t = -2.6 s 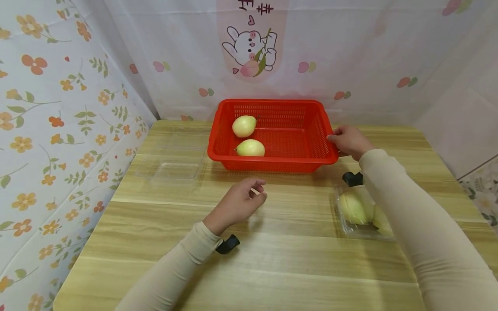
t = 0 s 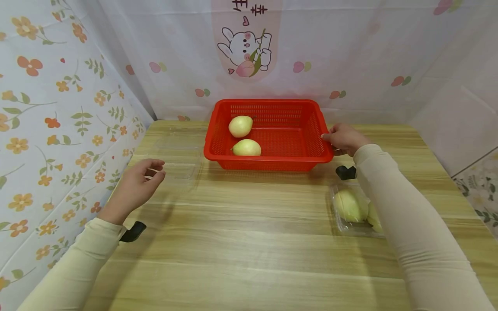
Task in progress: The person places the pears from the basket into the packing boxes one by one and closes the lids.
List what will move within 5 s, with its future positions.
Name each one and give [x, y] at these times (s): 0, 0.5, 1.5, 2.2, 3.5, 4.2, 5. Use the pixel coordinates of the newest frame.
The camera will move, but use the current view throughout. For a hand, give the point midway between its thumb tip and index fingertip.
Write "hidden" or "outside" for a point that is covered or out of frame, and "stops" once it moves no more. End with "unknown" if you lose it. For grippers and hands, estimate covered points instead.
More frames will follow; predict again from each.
clear plastic clamshell box: [174, 162] [174, 162] [174, 162] [173, 163] [176, 174] [183, 186] [182, 187]
left hand: [166, 167] [147, 161] [138, 167] [140, 174] [141, 183] [146, 198] [148, 192]

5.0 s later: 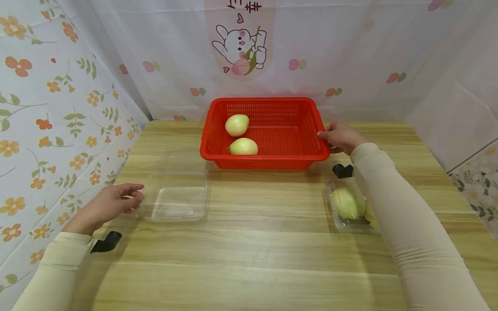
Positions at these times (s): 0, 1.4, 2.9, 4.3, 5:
clear plastic clamshell box: [178, 187] [180, 203] [190, 218] [236, 218] [258, 218]
left hand: [144, 193] [149, 202] [160, 214] [206, 215] [229, 215]

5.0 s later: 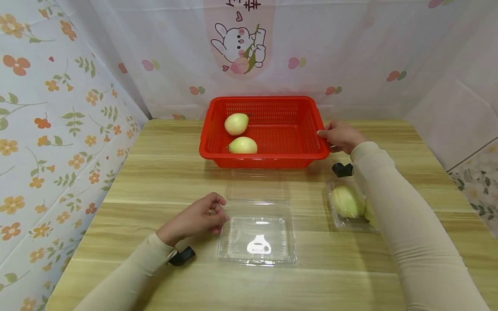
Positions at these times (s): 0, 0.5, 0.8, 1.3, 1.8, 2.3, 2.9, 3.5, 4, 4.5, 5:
left hand: [228, 215] [229, 207] [225, 194] [228, 163] [235, 126] [247, 134] [249, 142] [253, 139] [256, 142] [252, 143] [252, 148]

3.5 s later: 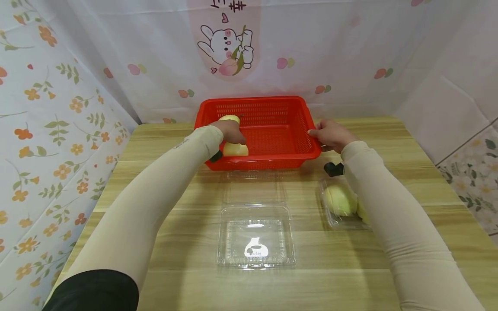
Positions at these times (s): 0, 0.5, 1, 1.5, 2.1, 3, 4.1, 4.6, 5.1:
pale yellow pear: [234, 149] [235, 149] [237, 148] [236, 148] [237, 144] [235, 137] [232, 139] [234, 140] [234, 145]

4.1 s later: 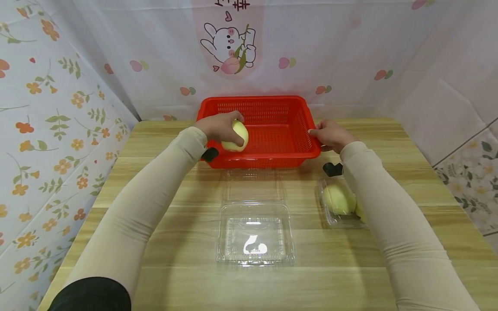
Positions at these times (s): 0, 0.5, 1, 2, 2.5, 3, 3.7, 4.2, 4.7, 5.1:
pale yellow pear: [234, 136] [236, 138] [237, 143] [235, 172] [235, 195] [236, 217] [235, 230] stops
left hand: [245, 134] [248, 135] [247, 139] [244, 171] [246, 195] [247, 219] [247, 230] [243, 229] [241, 219] [244, 203]

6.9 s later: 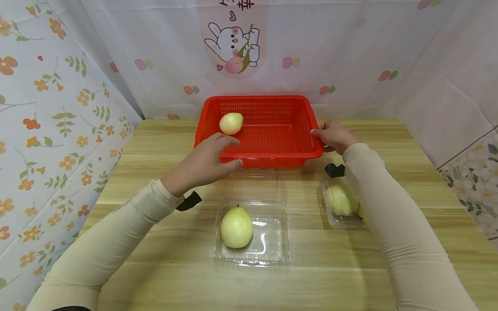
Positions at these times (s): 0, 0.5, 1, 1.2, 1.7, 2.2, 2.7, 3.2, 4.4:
pale yellow pear: [231, 124] [231, 124] [231, 124] [231, 124] [231, 124] [231, 124] [231, 124] [233, 124] [239, 133]
left hand: [242, 155] [245, 142] [247, 125] [247, 120] [248, 111] [245, 111] [244, 119] [243, 121] [246, 131]

